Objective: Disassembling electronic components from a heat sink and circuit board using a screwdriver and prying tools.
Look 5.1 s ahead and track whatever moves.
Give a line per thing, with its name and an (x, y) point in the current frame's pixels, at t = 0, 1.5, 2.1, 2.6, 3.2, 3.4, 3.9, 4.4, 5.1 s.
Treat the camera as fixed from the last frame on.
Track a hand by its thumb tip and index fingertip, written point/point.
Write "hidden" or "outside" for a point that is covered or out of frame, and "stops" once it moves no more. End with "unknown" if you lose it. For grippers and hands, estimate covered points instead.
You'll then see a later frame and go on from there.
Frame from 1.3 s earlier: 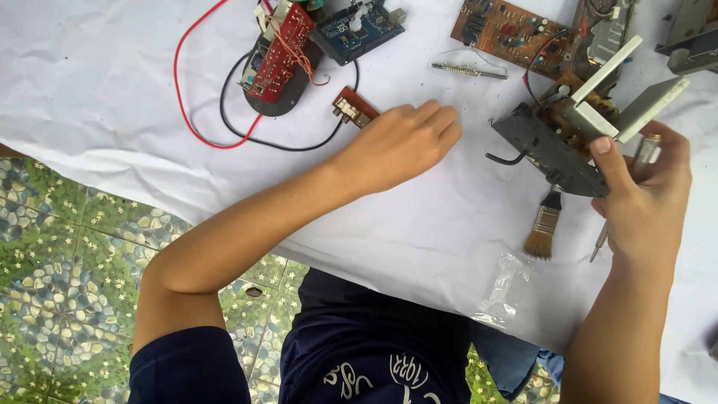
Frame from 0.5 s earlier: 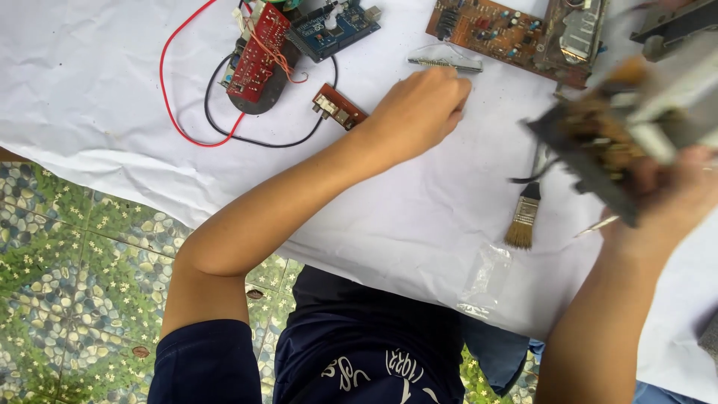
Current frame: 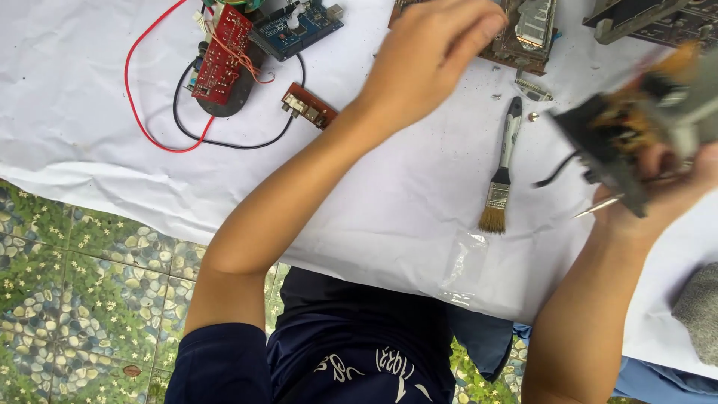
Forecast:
black panel with circuit board and heat sink: (634, 126) (461, 121) (469, 137) (470, 138) (479, 138) (484, 137) (488, 140) stops
clear tester screwdriver with brass cap: (623, 196) (633, 160) (530, 131) (541, 136) (579, 125) (575, 124) (547, 96) (545, 84) (548, 97)
left hand: (493, 23)/(501, 33) (456, 137)/(460, 38) (478, 146)/(490, 58) (480, 146)/(493, 60) (477, 136)/(485, 55) (478, 136)/(488, 55) (477, 140)/(487, 59) (480, 153)/(495, 61) (477, 155)/(497, 65)
right hand: (694, 145)/(665, 170) (707, 179)/(644, 155) (518, 126)/(545, 112) (524, 125)/(553, 117) (557, 111)/(563, 120) (568, 112)/(577, 113) (578, 73)/(617, 110) (573, 54)/(604, 87) (559, 74)/(613, 92)

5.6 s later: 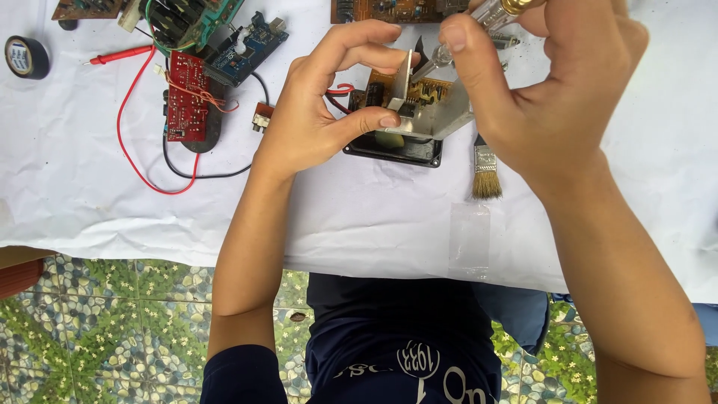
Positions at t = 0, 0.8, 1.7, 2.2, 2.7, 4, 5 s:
black panel with circuit board and heat sink: (409, 110) (413, 113) (410, 116) (410, 116) (397, 105) (384, 92) (364, 80)
clear tester screwdriver with brass cap: (458, 43) (453, 42) (461, 42) (475, 31) (635, 61) (484, 45) (455, 78)
left hand: (405, 121)/(392, 34) (405, 124)/(394, 37) (405, 129)/(392, 41) (406, 127)/(392, 39) (394, 96)/(371, 11) (360, 118)/(323, 92) (336, 91)/(328, 62)
right hand: (466, 18)/(522, 12) outside/(512, 23) outside/(533, 16) outside/(514, 37) outside/(622, 53) (438, 33)/(465, 55) (412, 57)/(425, 34)

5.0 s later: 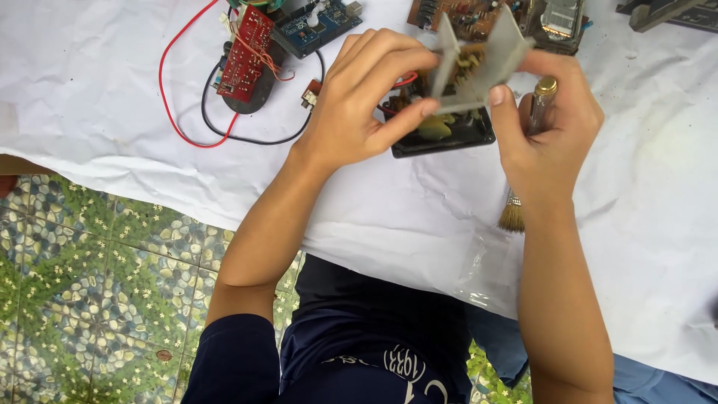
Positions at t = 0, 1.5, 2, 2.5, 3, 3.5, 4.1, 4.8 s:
black panel with circuit board and heat sink: (454, 92) (437, 64) (437, 65) (464, 53) (418, 64) (446, 53) (455, 54) (450, 61)
clear tester screwdriver with brass cap: (538, 114) (503, 132) (497, 116) (530, 99) (516, 116) (503, 132) (508, 140) outside
left hand: (433, 96)/(431, 66) (422, 96)/(417, 88) (432, 104)/(423, 93) (438, 102)/(432, 78) (418, 91)/(405, 71) (423, 99)/(414, 79) (428, 113)/(420, 89) (397, 78)/(402, 65)
right hand: (503, 82)/(523, 65) (464, 100)/(482, 109) (479, 96)/(495, 99) (508, 65)/(527, 81) unknown

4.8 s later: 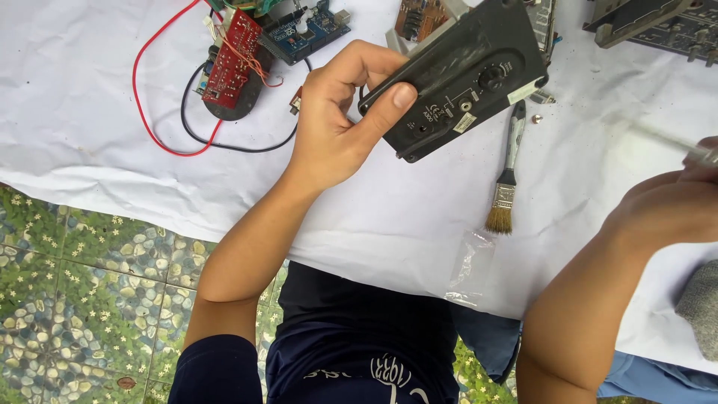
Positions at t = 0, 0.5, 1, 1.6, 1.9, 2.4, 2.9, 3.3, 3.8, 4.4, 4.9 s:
black panel with circuit board and heat sink: (458, 73) (449, 78) (447, 78) (451, 83) (453, 91) (447, 94) (458, 94) (451, 108) (450, 107) stops
clear tester screwdriver with brass cap: (687, 148) (547, 146) (552, 148) (545, 152) (503, 171) (507, 177) (510, 195) (515, 196) (508, 191) (511, 192) (509, 177)
left hand: (408, 88)/(409, 75) (425, 91)/(417, 89) (424, 93)/(417, 88) (459, 124)/(446, 115) (462, 137)/(457, 122) (456, 148)/(449, 130) (470, 145)/(440, 148) (444, 141)/(445, 153) (447, 139)/(449, 150) (462, 145)/(449, 145) (456, 161)/(444, 144)
right hand: outside/(701, 195) (559, 139)/(542, 136) (569, 141)/(548, 140) (526, 157)/(548, 146) (491, 172)/(514, 177) (505, 192)/(522, 192) (507, 204)/(523, 200) (514, 207)/(529, 195) (521, 200)/(519, 197) (512, 203)/(521, 202) (527, 190)/(524, 192)

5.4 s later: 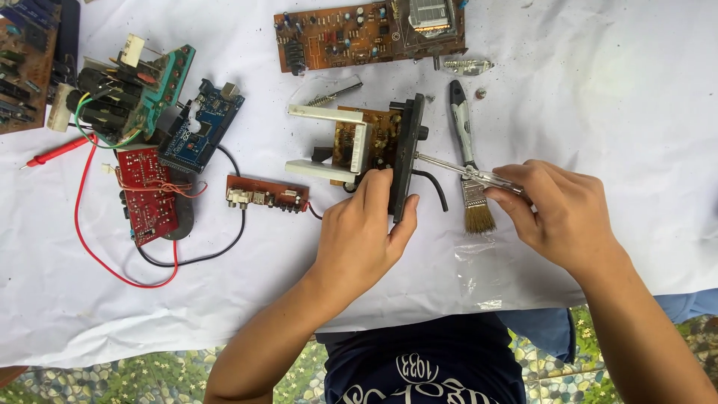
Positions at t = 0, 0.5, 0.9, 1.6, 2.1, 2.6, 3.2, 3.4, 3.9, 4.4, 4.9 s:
black panel with circuit board and heat sink: (372, 148) (372, 147) (380, 145) (356, 172) (332, 176) (271, 153) (312, 173) (314, 176) (334, 176) (316, 176) (331, 172)
clear tester screwdriver with brass cap: (480, 176) (480, 177) (475, 193) (544, 198) (544, 188) (564, 175) (494, 161) stops
left hand: (411, 199)/(389, 182) (409, 199)/(389, 180) (405, 193)/(386, 182) (343, 214)/(317, 216) (310, 219)/(291, 221) (212, 195)/(237, 206) (257, 190)/(287, 151) (266, 197)/(281, 185) (278, 219)/(292, 223) (273, 203)/(289, 213) (268, 166)/(306, 167)
right hand: (491, 190)/(505, 176) (495, 193)/(506, 178) (485, 208)/(503, 198) (566, 216)/(571, 207) (562, 206)/(577, 198) (557, 192)/(587, 194) (353, 213)/(358, 216) (354, 206)/(353, 221) (376, 189)/(382, 211) (365, 190)/(375, 206) (365, 186)/(370, 200)

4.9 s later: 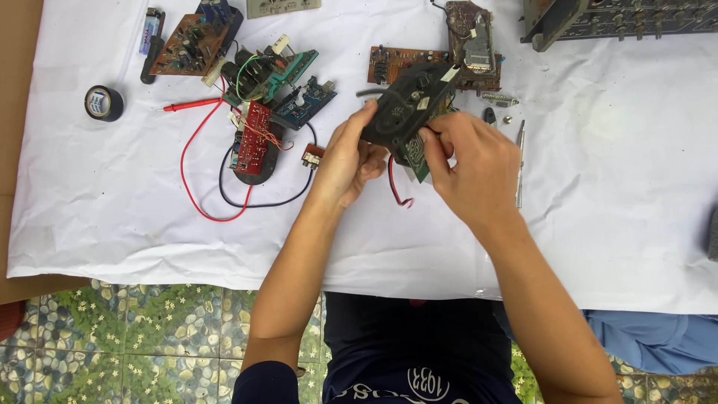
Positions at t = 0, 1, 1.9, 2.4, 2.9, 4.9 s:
black panel with circuit board and heat sink: (413, 114) (358, 126) (363, 134) (356, 131) (356, 140) (372, 150)
clear tester screwdriver with brass cap: (521, 163) (521, 163) (521, 163) (521, 163) (521, 163) (533, 126)
left hand: (376, 99)/(391, 117) (360, 122)/(349, 118) (368, 124)/(351, 128) (365, 128)/(351, 127) (364, 128)/(353, 126) (431, 256)/(411, 290)
right hand: (433, 128)/(436, 135) (386, 123)/(402, 125) (397, 132)/(409, 135) (395, 128)/(408, 133) (393, 130)/(407, 130) (589, 106)/(572, 113)

